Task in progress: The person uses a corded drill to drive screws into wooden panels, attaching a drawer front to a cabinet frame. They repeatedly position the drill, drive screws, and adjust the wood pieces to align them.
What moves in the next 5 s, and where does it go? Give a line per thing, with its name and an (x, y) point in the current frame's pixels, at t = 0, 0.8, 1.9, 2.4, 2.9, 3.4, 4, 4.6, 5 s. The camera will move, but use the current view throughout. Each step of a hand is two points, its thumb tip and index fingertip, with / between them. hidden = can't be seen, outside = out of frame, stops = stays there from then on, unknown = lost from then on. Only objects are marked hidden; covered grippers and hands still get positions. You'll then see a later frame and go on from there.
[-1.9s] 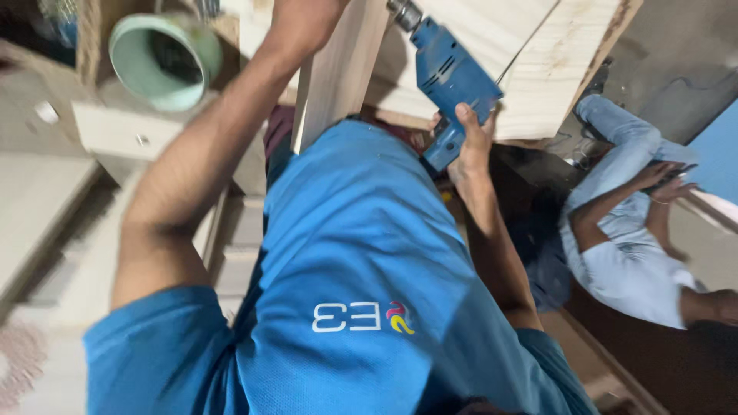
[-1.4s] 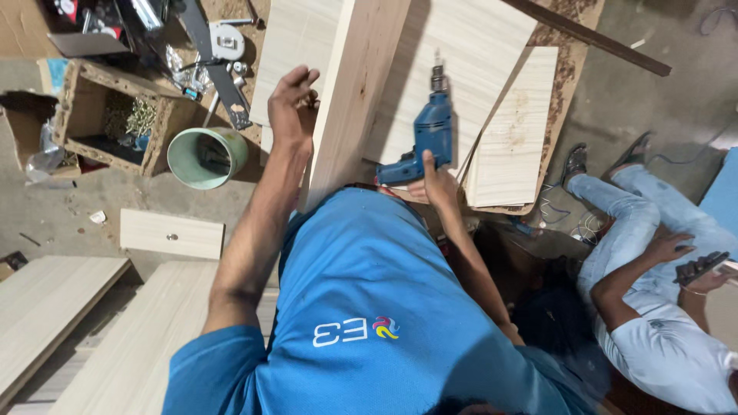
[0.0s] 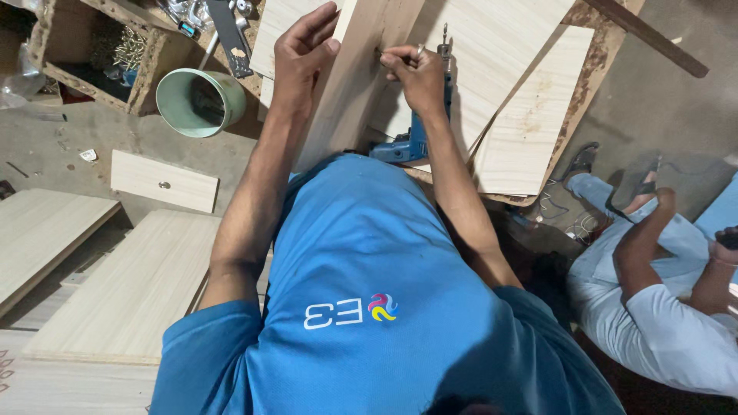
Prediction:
blue corded drill: (424, 121) (424, 121) (424, 121) (424, 121) (424, 121) (424, 121) (424, 121) (424, 121) (439, 119)
light wood drawer front panel: (357, 75) (350, 80) (412, 58) (414, 46) (413, 45) (417, 43) (401, 27) (398, 36) (383, 29)
round metal knob: hidden hidden hidden outside (368, 31) (367, 47) hidden hidden hidden
left hand: (339, 45)/(331, 6) (342, 53)/(340, 18) outside outside (383, 15)/(368, 3) (381, 23)/(371, 35) (383, 27)/(374, 45) (380, 31)/(376, 40) (378, 39)/(391, 37)
right hand: (385, 58)/(385, 54) (376, 49)/(389, 48) (395, 65)/(413, 49) (401, 70)/(431, 43) (400, 57)/(424, 39) (398, 78)/(412, 60) (388, 81)/(406, 53) (367, 58)/(395, 48) (432, 123)/(457, 118)

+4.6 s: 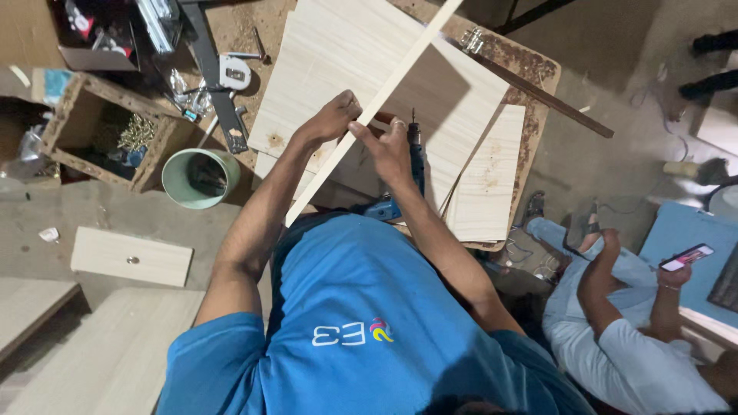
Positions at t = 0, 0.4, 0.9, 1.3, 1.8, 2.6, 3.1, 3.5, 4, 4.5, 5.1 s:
blue corded drill: (414, 167) (417, 172) (422, 177) (444, 181) (439, 192) (438, 190) (436, 191) (438, 185) (436, 188) (446, 179) (425, 165)
light wood drawer front panel: (375, 110) (360, 106) (351, 136) (344, 142) (337, 145) (336, 155) (332, 159) (326, 163) (325, 131) (288, 93) (315, 179)
thin screwdriver bit: (413, 114) (419, 110) (414, 111) (407, 119) (378, 136) (373, 138) (373, 142) (372, 138) (374, 140) (394, 124) (397, 107)
left hand: (359, 107)/(356, 114) (358, 113)/(368, 111) (356, 117)/(362, 114) (353, 121)/(358, 117) (351, 118)/(357, 116) (352, 118)/(363, 120) (345, 124)/(357, 120) (346, 128)/(353, 124) (336, 122)/(337, 120) (335, 137)/(332, 137) (318, 181)/(311, 177)
right hand: (354, 127)/(374, 118) (411, 175)/(431, 170) (413, 193)/(410, 193) (430, 212)/(431, 195) (431, 226)/(448, 201) (434, 222)/(447, 200) (438, 221)/(447, 195) (441, 215)/(449, 190) (434, 221)/(449, 196) (438, 193)/(429, 196) (365, 226)/(349, 196)

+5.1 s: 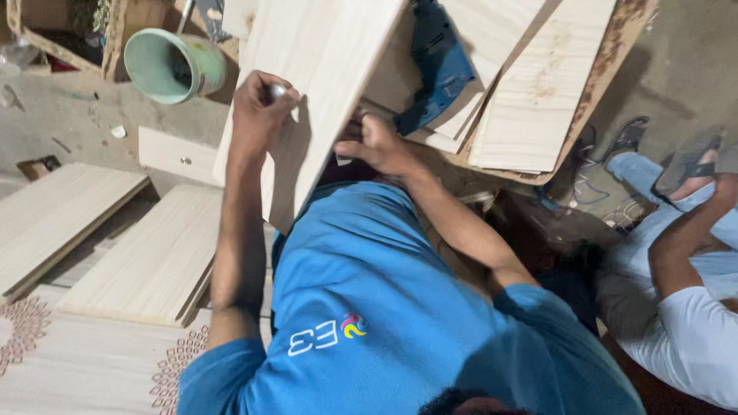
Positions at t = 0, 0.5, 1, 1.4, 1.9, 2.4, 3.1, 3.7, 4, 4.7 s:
blue corded drill: (438, 63) (438, 63) (443, 16) (446, 17) (486, 53) (467, 49) (370, 71) (381, 93) (355, 100) (358, 72)
light wood drawer front panel: (309, 92) (279, 114) (237, 198) (237, 180) hidden hidden (173, 112) stops
round metal knob: (277, 92) (280, 100) (247, 199) (215, 177) hidden hidden (132, 123) stops
thin screwdriver bit: (419, 1) outside outside outside outside outside (335, 25) (323, 50) (314, 34) (314, 7)
left hand: (296, 92)/(287, 85) (218, 195)/(219, 176) (194, 286)/(183, 268) (254, 210)/(261, 205) unknown
right hand: (341, 149)/(334, 113) (345, 109)/(377, 56) (429, 37)/outside (397, 18)/outside (415, 36)/(444, 14) (421, 39)/(444, 10) (362, 80)/(379, 44) (369, 123)/(409, 104) (352, 139)/(372, 91) (576, 116)/(569, 111)

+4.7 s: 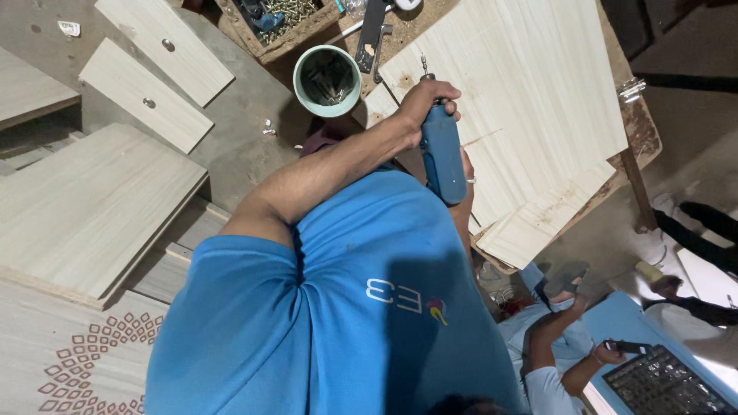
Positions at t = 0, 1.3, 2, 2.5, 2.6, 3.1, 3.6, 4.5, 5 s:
blue corded drill: (442, 152) (450, 193) (465, 179) (475, 179) (477, 180) (448, 160) (443, 164) (470, 183) (491, 193)
wood boring bit: hidden hidden (468, 75) (453, 72) (447, 71) (498, 130) (493, 139) (503, 136) (518, 138)
right hand: (582, 292)/(575, 283) (429, 217)/(468, 201) (441, 211)/(478, 191) (448, 210)/(486, 184) (450, 212)/(490, 183) (451, 218)/(496, 186) (454, 222)/(495, 189) (460, 221)/(504, 190) (464, 222)/(505, 197)

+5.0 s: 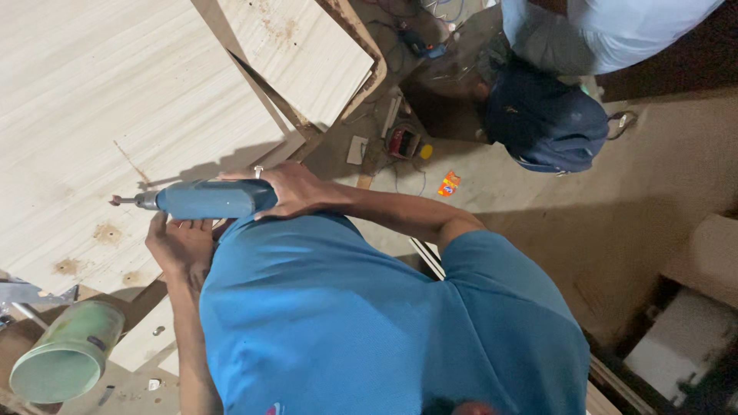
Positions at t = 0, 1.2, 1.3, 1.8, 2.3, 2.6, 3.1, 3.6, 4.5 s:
blue corded drill: (213, 199) (255, 179) (253, 180) (239, 189) (244, 189) (248, 186) (229, 196) (235, 197) (234, 199)
wood boring bit: (121, 201) (192, 205) (194, 207) (199, 199) (207, 198) (216, 195) (203, 204) (212, 199) hidden
left hand: (161, 213)/(184, 199) (217, 188)/(224, 179) (217, 191)/(225, 176) (206, 200)/(213, 179) (213, 199)/(222, 181) (216, 198)/(225, 180) (207, 196)/(222, 184) (223, 182)/(233, 181) (213, 196)/(227, 182)
right hand: (257, 226)/(221, 174) (275, 185)/(234, 165) (276, 188)/(231, 173) (272, 184)/(219, 187) (267, 176)/(222, 183) (278, 172)/(228, 178) (248, 192)/(201, 187) (247, 205)/(213, 187) (251, 191)/(219, 186)

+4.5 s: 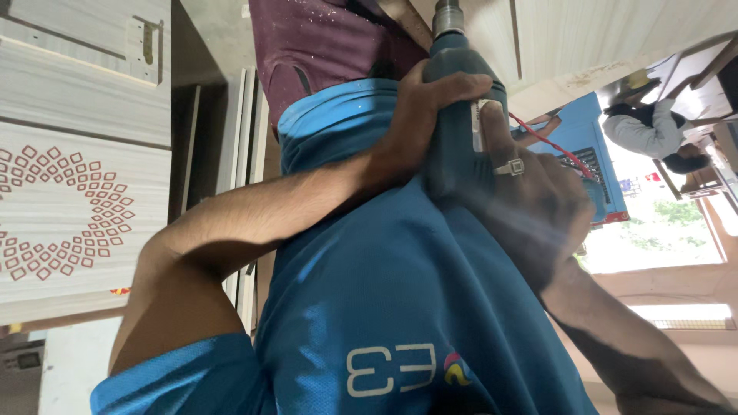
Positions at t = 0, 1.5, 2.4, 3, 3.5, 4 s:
blue corded drill: (464, 121) (467, 140) (464, 130) (464, 129) (467, 122) (472, 116)
left hand: (477, 82)/(485, 81) (476, 99)/(473, 88) (464, 91)/(476, 83) (466, 87)/(473, 82) (471, 82)/(475, 77) (480, 83)/(479, 58)
right hand: (484, 174)/(506, 129) (459, 186)/(491, 122) (454, 183)/(479, 117) (474, 157)/(482, 111) (474, 165)/(496, 117) (462, 172)/(493, 113)

